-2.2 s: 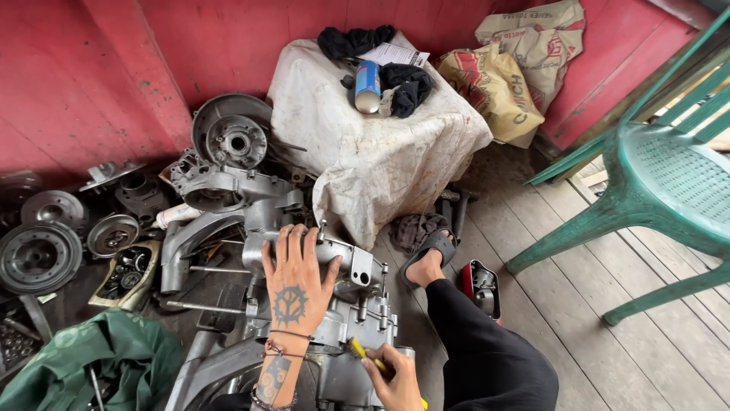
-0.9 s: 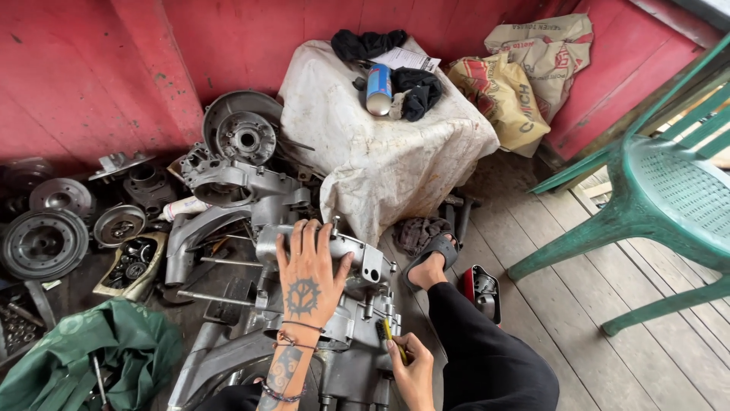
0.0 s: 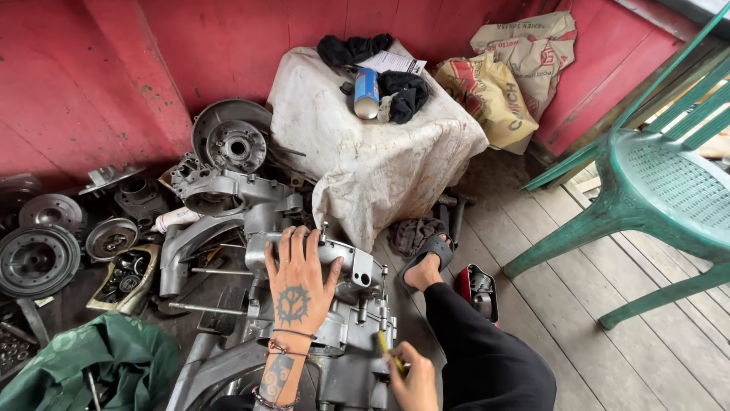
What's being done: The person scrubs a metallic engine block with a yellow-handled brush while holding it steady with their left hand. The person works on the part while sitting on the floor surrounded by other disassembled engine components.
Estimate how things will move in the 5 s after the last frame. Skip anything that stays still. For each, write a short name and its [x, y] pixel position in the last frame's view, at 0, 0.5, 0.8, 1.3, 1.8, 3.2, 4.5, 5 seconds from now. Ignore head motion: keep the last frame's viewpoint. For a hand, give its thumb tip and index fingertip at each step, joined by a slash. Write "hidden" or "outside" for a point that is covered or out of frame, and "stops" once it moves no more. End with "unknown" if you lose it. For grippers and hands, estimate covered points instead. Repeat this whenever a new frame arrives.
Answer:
yellow-handled wire brush: [397, 364] [396, 363] [393, 372] [392, 367] [396, 363] [398, 351] [393, 360] [382, 360]
right hand: [390, 359]/[392, 361] [391, 352]/[397, 342] [385, 362]/[387, 357] [384, 350]/[385, 345] [390, 353]/[390, 351] [392, 323]/[390, 317] [385, 344]/[383, 343] [373, 347]/[371, 339]

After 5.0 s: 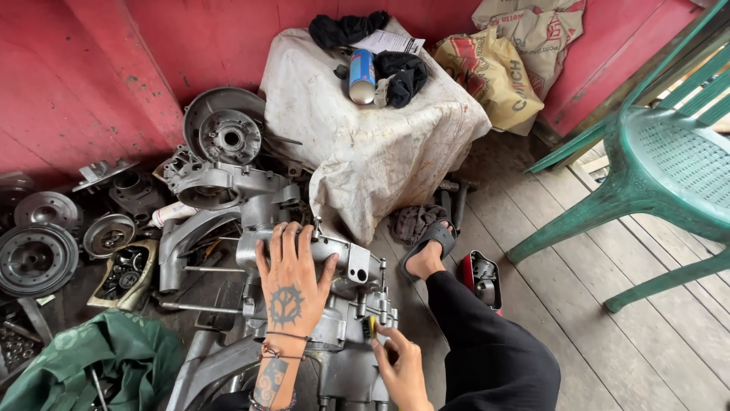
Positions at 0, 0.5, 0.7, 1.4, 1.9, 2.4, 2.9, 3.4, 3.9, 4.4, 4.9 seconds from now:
right hand: [373, 341]/[371, 333] [382, 337]/[380, 330] [381, 336]/[380, 332] [383, 335]/[382, 327] [367, 349]/[363, 338] [365, 343]/[362, 333] [371, 339]/[368, 331] [371, 342]/[369, 335] [373, 336]/[372, 331] [376, 326]/[374, 324] [381, 328]/[378, 323]

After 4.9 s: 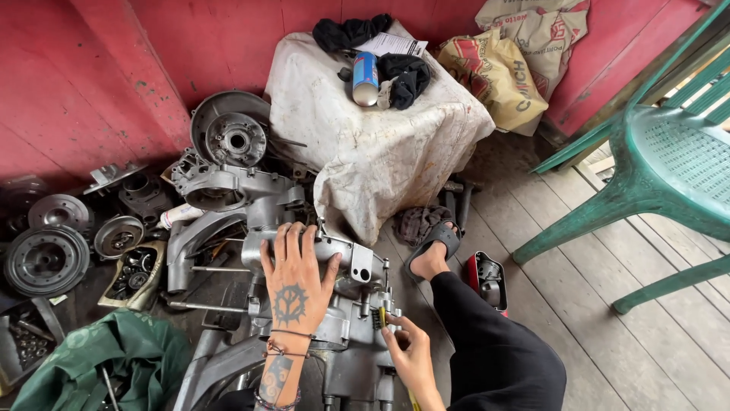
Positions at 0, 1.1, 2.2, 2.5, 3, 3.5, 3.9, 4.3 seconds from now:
yellow-handled wire brush: [395, 347] [372, 339] [374, 364] [386, 373] [386, 375] [402, 366] [401, 375] [383, 388]
right hand: [384, 328]/[381, 323] [361, 323]/[359, 316] [360, 356]/[357, 354] [374, 368]/[370, 358] [377, 373]/[384, 368] [380, 362]/[382, 361] [384, 373]/[382, 369] [370, 388]/[373, 387]

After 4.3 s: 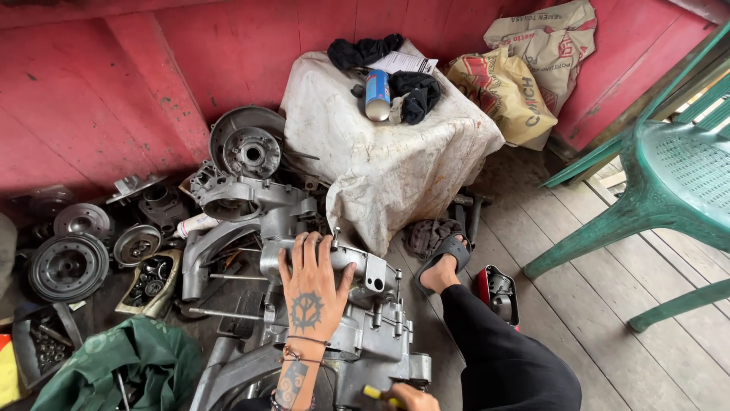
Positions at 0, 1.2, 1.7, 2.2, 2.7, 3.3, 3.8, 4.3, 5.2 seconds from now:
yellow-handled wire brush: [394, 401] [400, 395] [395, 387] [384, 378] [371, 387] [386, 382] [369, 406] [368, 402] [384, 402]
right hand: [381, 401]/[383, 400] [391, 395]/[393, 392] [383, 385]/[378, 383] [366, 378]/[362, 378] [341, 396]/[350, 393] [362, 390]/[358, 381] [434, 277]/[456, 245] [433, 270]/[460, 249] [376, 401]/[378, 400]

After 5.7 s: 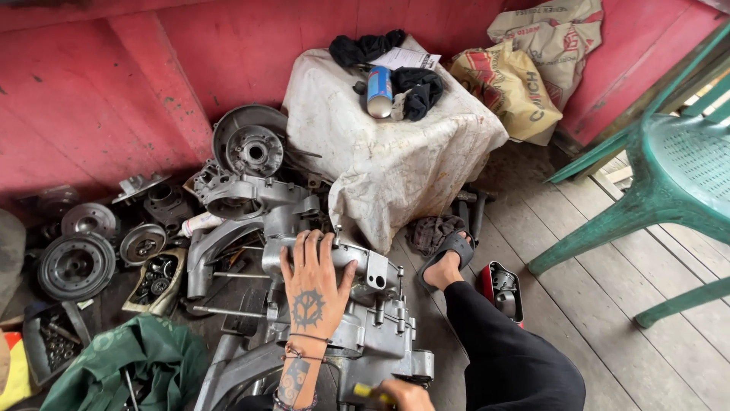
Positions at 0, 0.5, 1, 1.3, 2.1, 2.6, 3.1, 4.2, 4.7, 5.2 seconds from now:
yellow-handled wire brush: [384, 397] [402, 390] [414, 398] [429, 391] [406, 364] [416, 367] [408, 377] [412, 370] stops
right hand: [378, 396]/[376, 394] [387, 389]/[381, 385] [387, 384]/[393, 385] [406, 379]/[409, 375] [384, 347]/[387, 352] [393, 353]/[398, 355] [388, 355]/[393, 360] [390, 351]/[395, 357] [394, 351]/[397, 357] [398, 348]/[400, 348]

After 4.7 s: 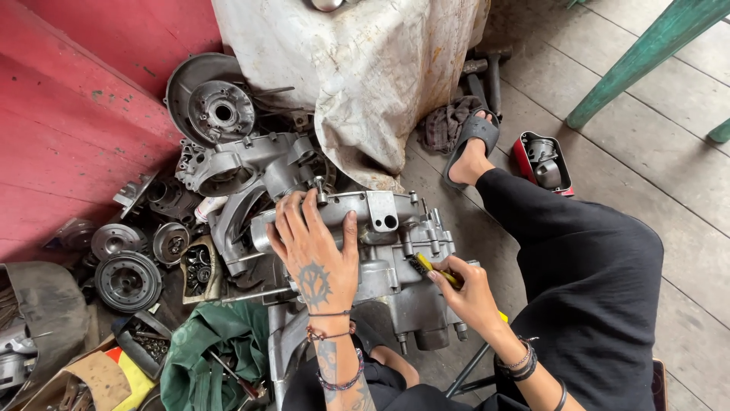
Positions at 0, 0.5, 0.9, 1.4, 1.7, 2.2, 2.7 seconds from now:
yellow-handled wire brush: [459, 285] [457, 280] [464, 277] [459, 267] [460, 262] [460, 294] [457, 279]
right hand: [433, 273]/[438, 278] [436, 268]/[439, 267] [438, 265]/[443, 266] [435, 253]/[440, 255] [434, 250]/[441, 254] [433, 280]/[438, 282] [426, 272]/[434, 278]

